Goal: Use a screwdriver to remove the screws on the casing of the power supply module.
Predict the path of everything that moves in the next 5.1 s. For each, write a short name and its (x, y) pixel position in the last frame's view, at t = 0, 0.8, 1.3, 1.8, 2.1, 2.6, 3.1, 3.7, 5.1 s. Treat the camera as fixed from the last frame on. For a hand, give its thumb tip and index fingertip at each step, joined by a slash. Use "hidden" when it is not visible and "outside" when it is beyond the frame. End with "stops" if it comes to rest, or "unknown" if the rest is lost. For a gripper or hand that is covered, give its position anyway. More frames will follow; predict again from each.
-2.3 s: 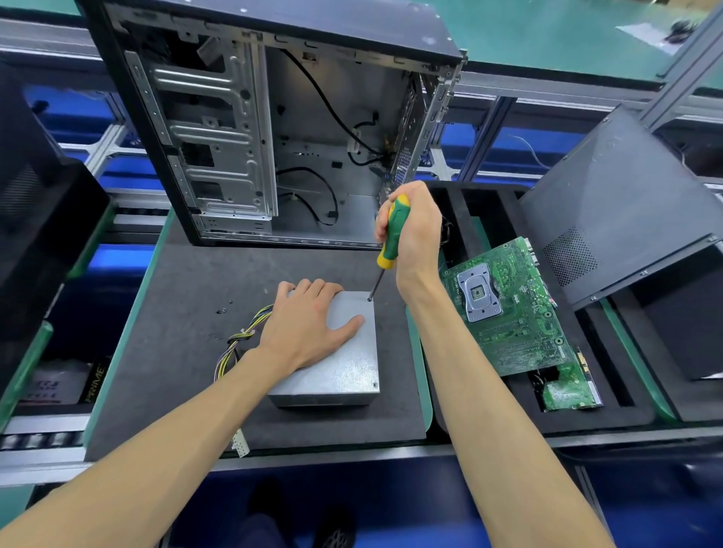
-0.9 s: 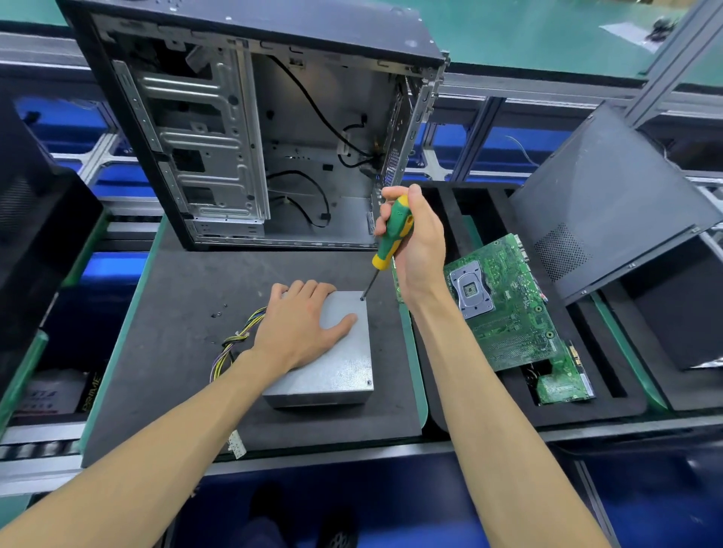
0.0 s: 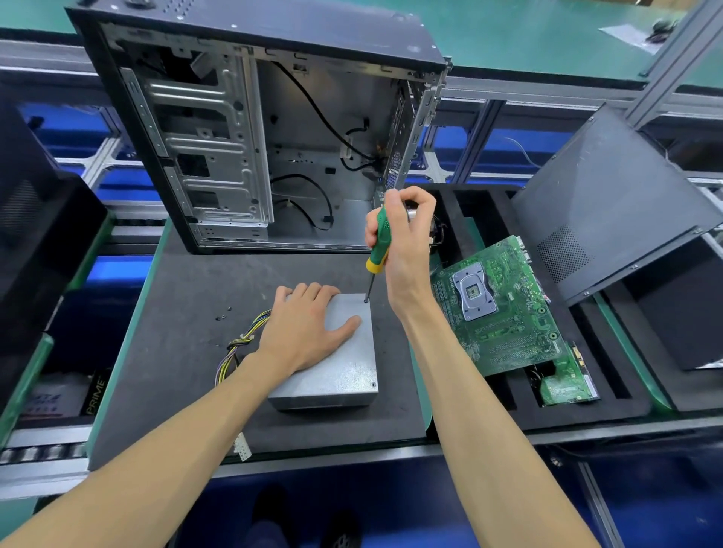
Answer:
right hand: (387, 194)/(394, 203) (387, 201)/(370, 205) (391, 200)/(404, 209) (407, 202)/(394, 199) (371, 200)/(387, 204) (378, 200)/(375, 209) (398, 201)/(370, 203) (410, 214)/(387, 221) (395, 180)/(385, 213)

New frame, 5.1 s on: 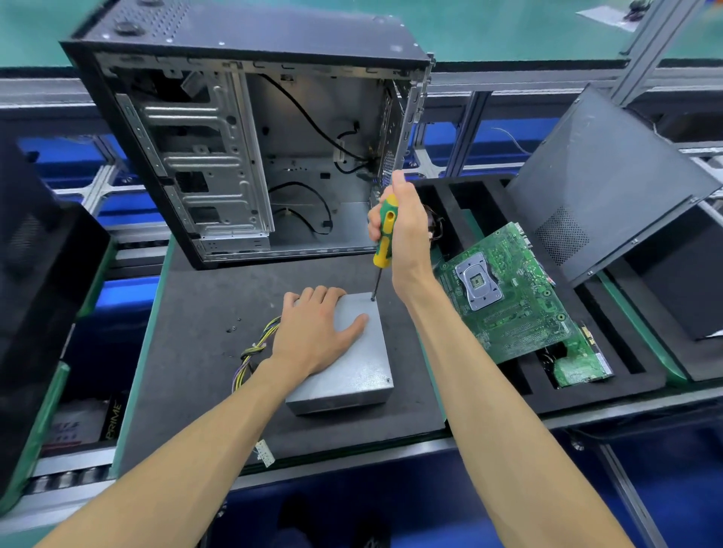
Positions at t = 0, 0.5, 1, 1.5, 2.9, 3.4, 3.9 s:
left hand: (362, 313)/(342, 299) (361, 313)/(342, 299) (359, 312)/(341, 300) (357, 310)/(341, 293) (368, 299)/(372, 293) stops
right hand: (391, 177)/(384, 210) (412, 191)/(388, 212) (399, 193)/(391, 201) (401, 192)/(382, 197) (397, 193)/(374, 202) (409, 188)/(402, 207) (402, 191)/(389, 216)

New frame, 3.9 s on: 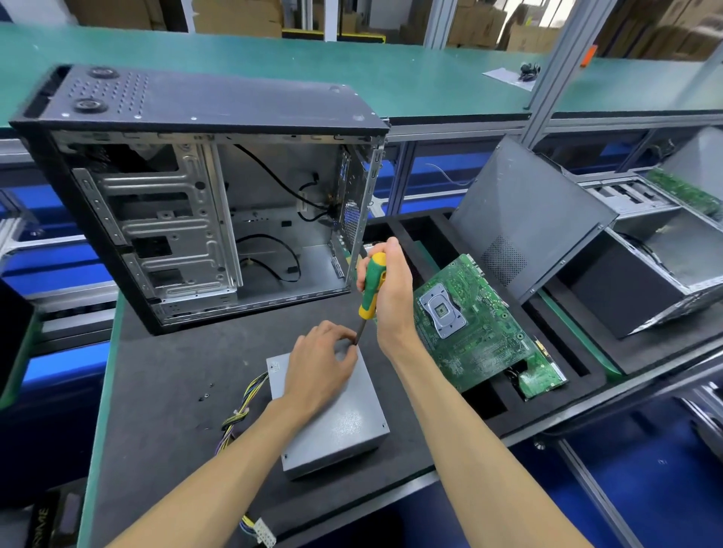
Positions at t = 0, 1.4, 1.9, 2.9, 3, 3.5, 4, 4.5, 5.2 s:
green and yellow screwdriver: (369, 298) (390, 305) (275, 335) (278, 346) (278, 345) (299, 336) (372, 329) (394, 332) (376, 321)
small casing screw: (355, 343) (329, 343) (204, 386) hidden hidden hidden hidden hidden hidden
left hand: (351, 345)/(355, 340) (330, 332)/(332, 333) (193, 392)/(201, 390) (206, 380)/(216, 377) (203, 379)/(214, 377) (217, 377)/(225, 379) (336, 312)/(345, 316) (357, 321)/(365, 327) (334, 306)/(349, 310)
right hand: (380, 245)/(369, 267) (442, 265)/(417, 272) (310, 287)/(298, 295) (304, 300)/(300, 306) (304, 300)/(300, 306) (322, 297)/(321, 298) (384, 284)/(383, 299) (406, 293)/(402, 303) (381, 291)/(386, 297)

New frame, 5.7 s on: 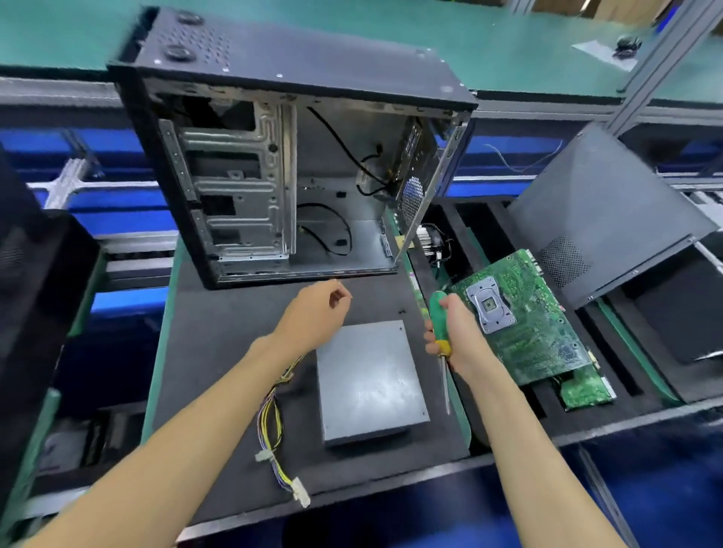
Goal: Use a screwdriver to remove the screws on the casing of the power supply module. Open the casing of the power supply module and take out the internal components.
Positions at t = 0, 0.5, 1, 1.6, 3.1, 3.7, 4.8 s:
green and yellow screwdriver: (442, 341) (452, 367) (489, 397) (575, 494) stops
power supply unit with circuit board and cables: (369, 382) (358, 377) (354, 374) (340, 376) (357, 371) (362, 371) (388, 364)
grey metal power supply cover: (369, 379) (357, 371) (354, 367) (334, 368) (324, 373) (331, 374) (292, 380)
left hand: (341, 300)/(347, 306) (375, 340)/(338, 313) (424, 355)/(346, 322) (390, 341)/(320, 320) (332, 366)/(331, 360) (352, 377)/(352, 371) (280, 407)/(269, 407)
right hand: (436, 304)/(428, 312) (403, 346)/(417, 337) (419, 355)/(410, 343) (387, 343)/(392, 340) (356, 330)/(358, 327) (362, 329)/(363, 330) (396, 327)/(386, 332)

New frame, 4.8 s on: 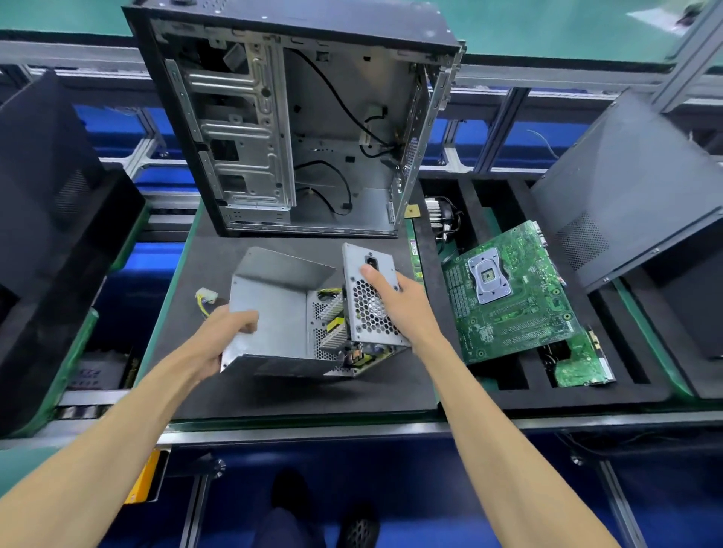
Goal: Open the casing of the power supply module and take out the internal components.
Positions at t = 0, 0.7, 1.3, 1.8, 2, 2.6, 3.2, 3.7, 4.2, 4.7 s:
power supply unit with circuit board and cables: (366, 312) (352, 313) (348, 343) stops
grey metal power supply cover: (277, 316) (279, 318) (258, 313) (259, 315) (253, 313) (230, 280) (195, 241) (221, 248) (227, 262) (227, 262)
left hand: (256, 330)/(244, 326) (264, 321)/(270, 311) (242, 314)/(245, 306) (240, 314)/(231, 313) (235, 313)/(225, 315) (214, 291)/(215, 283) (202, 263)/(198, 260) (189, 268)/(187, 270) (210, 262)/(175, 242) (313, 272)/(301, 270)
right hand: (364, 265)/(362, 276) (330, 284)/(375, 247) (377, 312)/(381, 300) (382, 314)/(383, 302) (379, 314)/(381, 310) (387, 280)/(391, 280) (233, 221)/(242, 261) (260, 230)/(261, 251) (259, 223)/(291, 230) (369, 215)/(365, 227)

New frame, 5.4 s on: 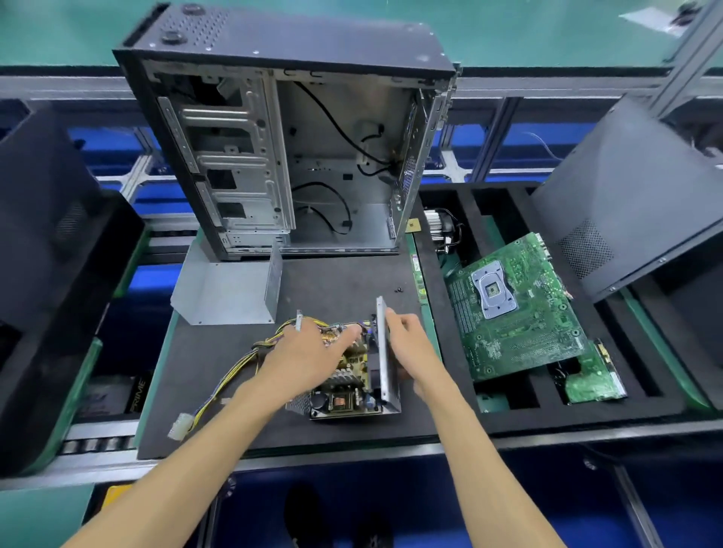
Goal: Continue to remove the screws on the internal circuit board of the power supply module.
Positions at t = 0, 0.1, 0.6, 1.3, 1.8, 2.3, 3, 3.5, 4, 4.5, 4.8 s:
green and yellow screwdriver: hidden hidden hidden (381, 348) (406, 294) (369, 247) (362, 264) (352, 265) (353, 265) (330, 265) (317, 263)
power supply unit with circuit board and cables: (348, 367) (345, 362) (336, 355) (328, 355) stops
left hand: (355, 325)/(313, 344) (348, 312)/(318, 359) (321, 288)/(320, 305) (302, 297)/(307, 314) (300, 297)/(308, 320) (299, 297)/(292, 330) (300, 296)/(296, 329) (299, 298)/(303, 328) stops
right hand: (387, 309)/(385, 322) (379, 305)/(383, 312) (333, 310)/(358, 289) (370, 350)/(380, 339) (414, 274)/(403, 275) (351, 213)/(363, 232) (343, 238)/(350, 252) (325, 243)/(333, 254) (329, 244)/(334, 253) (308, 227)/(314, 248) (299, 226)/(292, 211)

